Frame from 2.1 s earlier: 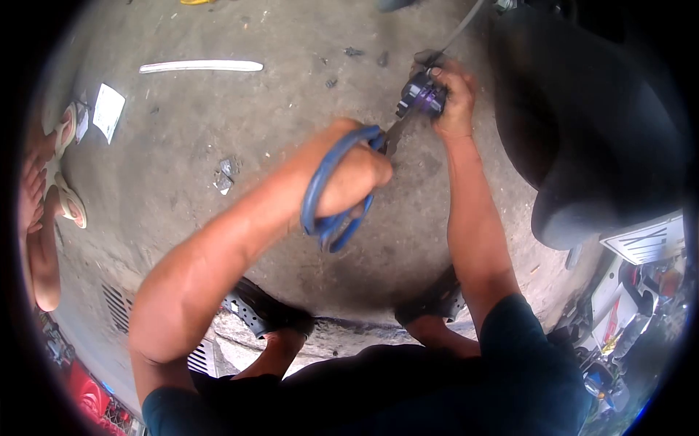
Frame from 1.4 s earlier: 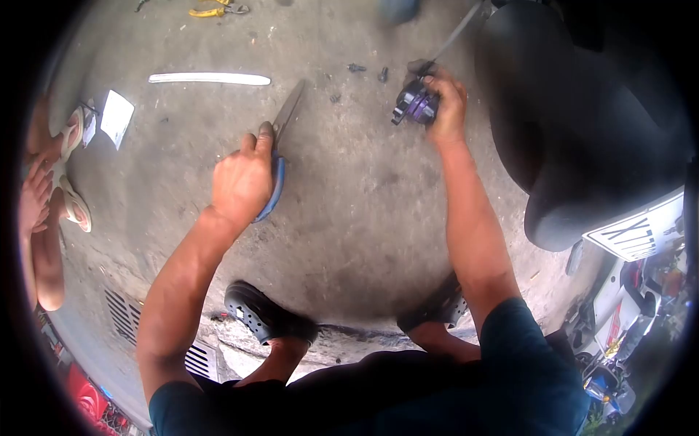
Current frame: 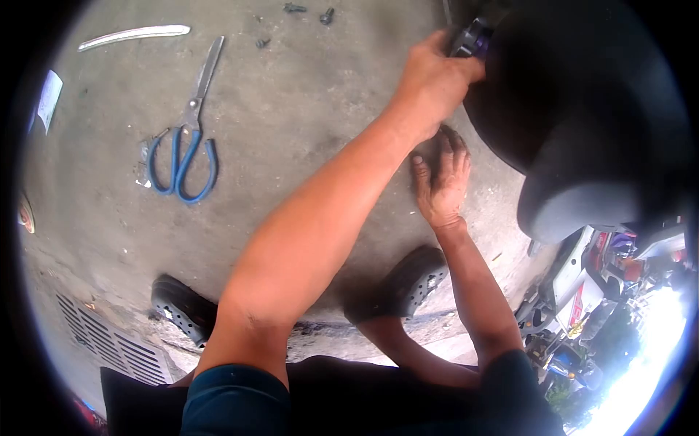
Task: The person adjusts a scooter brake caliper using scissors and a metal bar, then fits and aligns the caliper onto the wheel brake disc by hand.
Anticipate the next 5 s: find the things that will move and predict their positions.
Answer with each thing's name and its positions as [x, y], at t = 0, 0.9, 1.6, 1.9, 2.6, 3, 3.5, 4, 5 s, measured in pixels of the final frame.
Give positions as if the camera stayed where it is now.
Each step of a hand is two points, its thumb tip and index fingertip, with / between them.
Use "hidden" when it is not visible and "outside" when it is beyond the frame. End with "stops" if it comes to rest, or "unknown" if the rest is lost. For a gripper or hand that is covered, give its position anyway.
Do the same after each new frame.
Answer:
black and purple brake caliper: [472, 41] [472, 29] [473, 28] [477, 30] [475, 24] [477, 30] stops
left hand: [487, 70]/[472, 42] [493, 54]/[476, 39] [493, 52]/[475, 34] [489, 55]/[468, 35] [494, 49]/[471, 33] [498, 47]/[476, 30] [497, 45]/[468, 30] [501, 48]/[471, 29] [490, 44]/[462, 19]
right hand: [418, 159]/[440, 130] [411, 167]/[436, 134] [408, 169]/[435, 135] [410, 168]/[435, 135] [408, 169]/[433, 136] [404, 176]/[435, 139] [404, 176]/[435, 139] [408, 184]/[436, 148] [415, 183]/[430, 161]

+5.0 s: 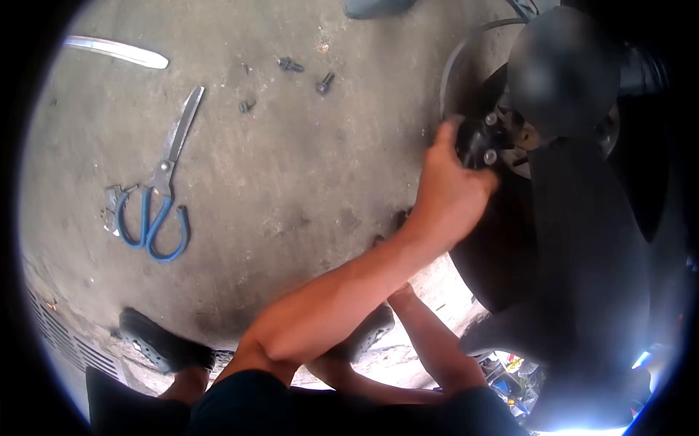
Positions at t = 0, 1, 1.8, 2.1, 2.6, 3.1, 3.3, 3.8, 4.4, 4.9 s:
blue-handled scissors: [162, 181] [162, 181] [162, 181] [162, 181] [162, 181] [170, 176] [173, 173] [164, 172] [160, 193] [187, 243]
black and purple brake caliper: [478, 142] [476, 145] [470, 142] [456, 163] [368, 138] [364, 116] [344, 126] [309, 84] [401, 204] [374, 151]
left hand: [487, 170]/[468, 123] [482, 191]/[466, 138] [488, 178]/[476, 126] [463, 201]/[450, 137] [261, 193]/[280, 164] [119, 262]/[119, 233] [151, 256]/[142, 211] [138, 249]/[130, 183] [154, 263]/[150, 210] [182, 322]/[178, 259]
right hand: [375, 243]/[393, 223] [371, 240]/[403, 217] [375, 239]/[408, 216] [378, 238]/[409, 213] [355, 253]/[383, 231] [355, 99]/[392, 92] [385, 104]/[369, 102] [342, 48]/[331, 59] [448, 184]/[411, 106] [403, 110]/[383, 77]

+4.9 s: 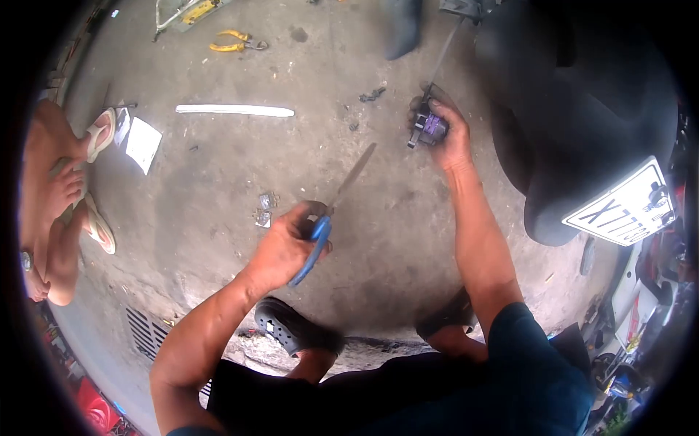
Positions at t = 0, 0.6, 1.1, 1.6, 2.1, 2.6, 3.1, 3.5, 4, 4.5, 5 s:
blue-handled scissors: [329, 214] [393, 204] [395, 198] [390, 189] [398, 201] [410, 206] [422, 213] [410, 210] [396, 193] [420, 201] [409, 200]
left hand: [328, 247]/[327, 208] [398, 237]/[396, 225] [401, 226]/[399, 218] [395, 223]/[397, 210] [395, 228]/[398, 208] [411, 230]/[411, 213] [427, 235]/[417, 202] [414, 234]/[407, 199] [398, 227]/[399, 219] [427, 229]/[427, 216] [410, 231]/[414, 216]
right hand: [438, 100]/[421, 87] [441, 105]/[425, 86] [440, 106]/[424, 86] [440, 109]/[424, 88] [444, 112]/[425, 100] [447, 112]/[427, 104] [447, 109]/[423, 100] [445, 110]/[423, 101] [441, 111]/[425, 104] [440, 109]/[421, 105] [443, 106]/[426, 100]

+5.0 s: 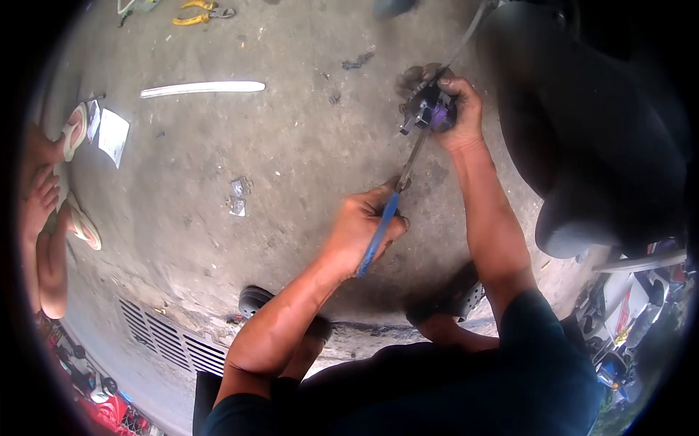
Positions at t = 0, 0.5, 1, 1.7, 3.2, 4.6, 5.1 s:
blue-handled scissors: [400, 189] [386, 169] [421, 191] [433, 200] [302, 181] stops
black and purple brake caliper: [431, 108] [426, 108] [445, 115] [450, 119] [441, 114] [501, 90] [496, 90]
left hand: [400, 227]/[405, 208] [398, 203]/[388, 205] [431, 227]/[428, 204] [442, 226]/[439, 196] [447, 148]/[424, 85] [524, 104]/[511, 91] [522, 103]/[510, 89]
right hand: [444, 78]/[423, 69] [432, 78]/[420, 73] [453, 88]/[437, 79] [453, 89]/[435, 83] [460, 76]/[438, 71] [437, 184]/[456, 155] [438, 184]/[456, 155]

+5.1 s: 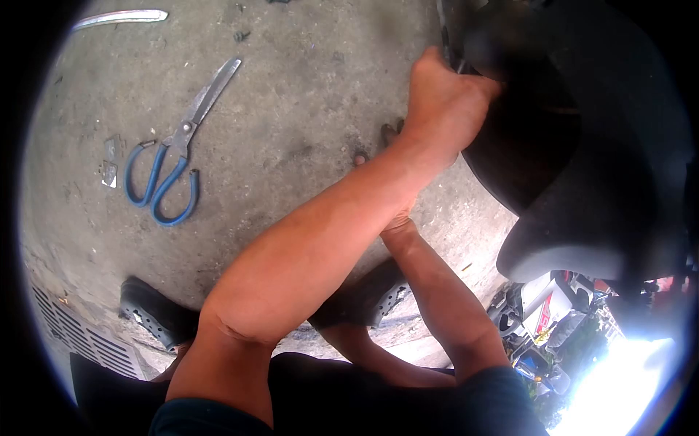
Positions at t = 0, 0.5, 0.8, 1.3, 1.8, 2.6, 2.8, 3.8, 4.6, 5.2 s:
black and purple brake caliper: [464, 57] [464, 51] [460, 47] [464, 44] [464, 39] [462, 30] [470, 36] hidden [463, 54] [459, 66]
left hand: [498, 78]/[482, 61] [503, 73]/[496, 74] [505, 71]/[499, 78] [503, 71]/[464, 61] [498, 72]/[460, 56] [492, 62]/[454, 47] [495, 62]/[458, 47] [489, 69]/[480, 81] outside outside
right hand: [355, 165]/[385, 132] [357, 163]/[387, 131] [363, 158]/[394, 128] [349, 181]/[370, 156] [363, 171]/[390, 138] [356, 175]/[381, 142] [360, 162]/[391, 125] [494, 61]/[478, 29] [512, 59]/[501, 35] [515, 76]/[505, 39]

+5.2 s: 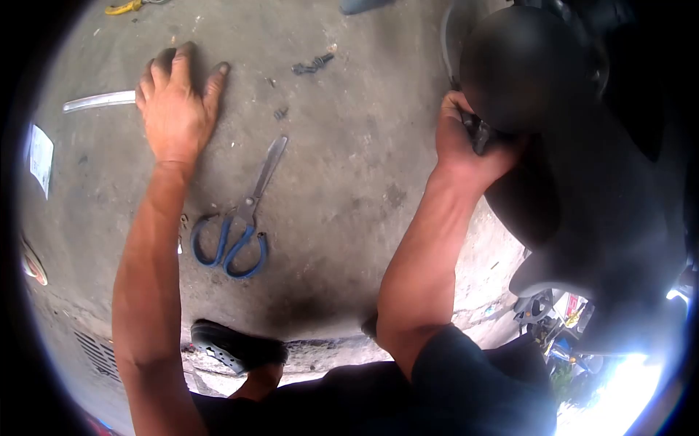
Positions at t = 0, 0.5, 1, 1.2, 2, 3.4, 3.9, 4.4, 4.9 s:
black and purple brake caliper: [476, 129] [475, 110] [452, 128] [312, 128] [312, 128] [376, 98] [385, 149] [535, 218] [444, 200]
left hand: [218, 67]/[187, 43] [220, 66]/[190, 41] [218, 66]/[185, 42] [216, 72]/[186, 51] [159, 237]/[156, 220] [215, 260]/[209, 243] [240, 233]/[222, 159] [301, 32]/[346, 33] [315, 124]/[327, 120]
right hand: [523, 122]/[514, 89] [526, 91]/[506, 61] [475, 138]/[464, 105] [309, 234]/[344, 198] unknown

